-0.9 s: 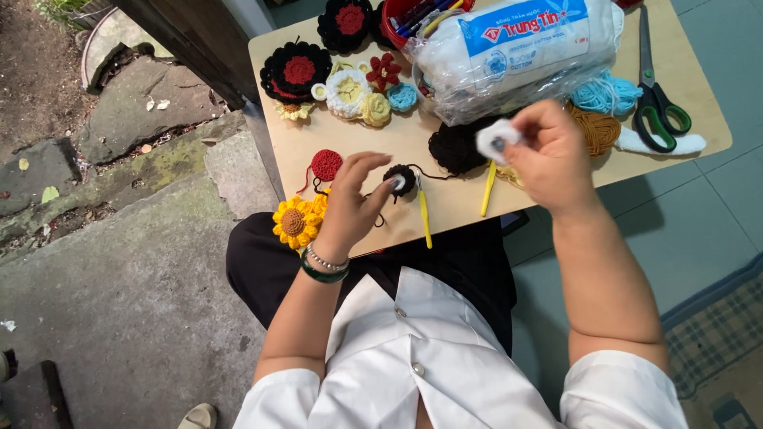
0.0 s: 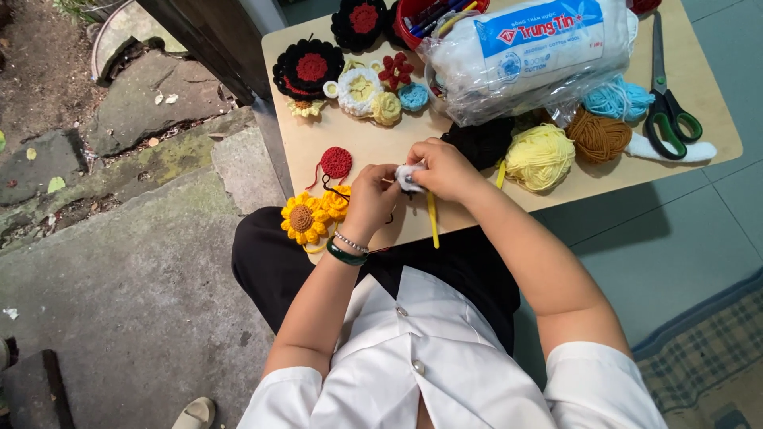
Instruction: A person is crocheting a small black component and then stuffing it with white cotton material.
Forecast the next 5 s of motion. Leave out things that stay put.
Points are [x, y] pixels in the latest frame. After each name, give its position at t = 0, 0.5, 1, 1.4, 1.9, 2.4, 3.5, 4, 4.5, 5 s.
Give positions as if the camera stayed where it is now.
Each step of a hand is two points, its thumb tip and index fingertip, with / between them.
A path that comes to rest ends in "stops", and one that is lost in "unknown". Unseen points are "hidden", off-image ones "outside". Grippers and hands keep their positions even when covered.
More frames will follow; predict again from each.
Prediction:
small black crochet piece: [399, 182] [406, 167] [409, 162] [410, 169] [420, 163] [409, 166] [419, 170] [418, 169] [424, 171] [422, 178]
white cotton wad: [409, 178] [416, 167] [416, 148] [417, 166] [413, 167] [409, 167] [431, 157] [427, 155] [425, 160] [423, 166]
left hand: [399, 183]/[398, 170] [407, 171]/[405, 151] [409, 161]/[404, 140] [409, 170]/[410, 147] [419, 178]/[419, 143] [406, 167]/[407, 138] [417, 188]/[422, 147] [405, 168]/[419, 142] [416, 170]/[428, 154] [401, 156]/[441, 168]
right hand: [416, 174]/[412, 165] [416, 175]/[416, 163] [421, 149]/[425, 136] [425, 158]/[421, 152] [427, 163]/[421, 149] [433, 182]/[421, 171] [435, 182]/[437, 177] [435, 178]/[446, 159] [431, 182]/[435, 175] [430, 194]/[430, 170]

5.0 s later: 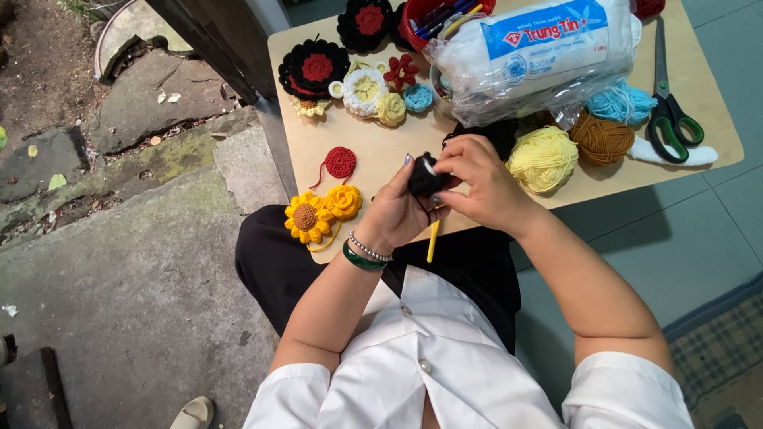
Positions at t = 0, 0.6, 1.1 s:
left hand: [406, 155]/[445, 168] [416, 166]/[434, 163] [416, 167]/[441, 167]

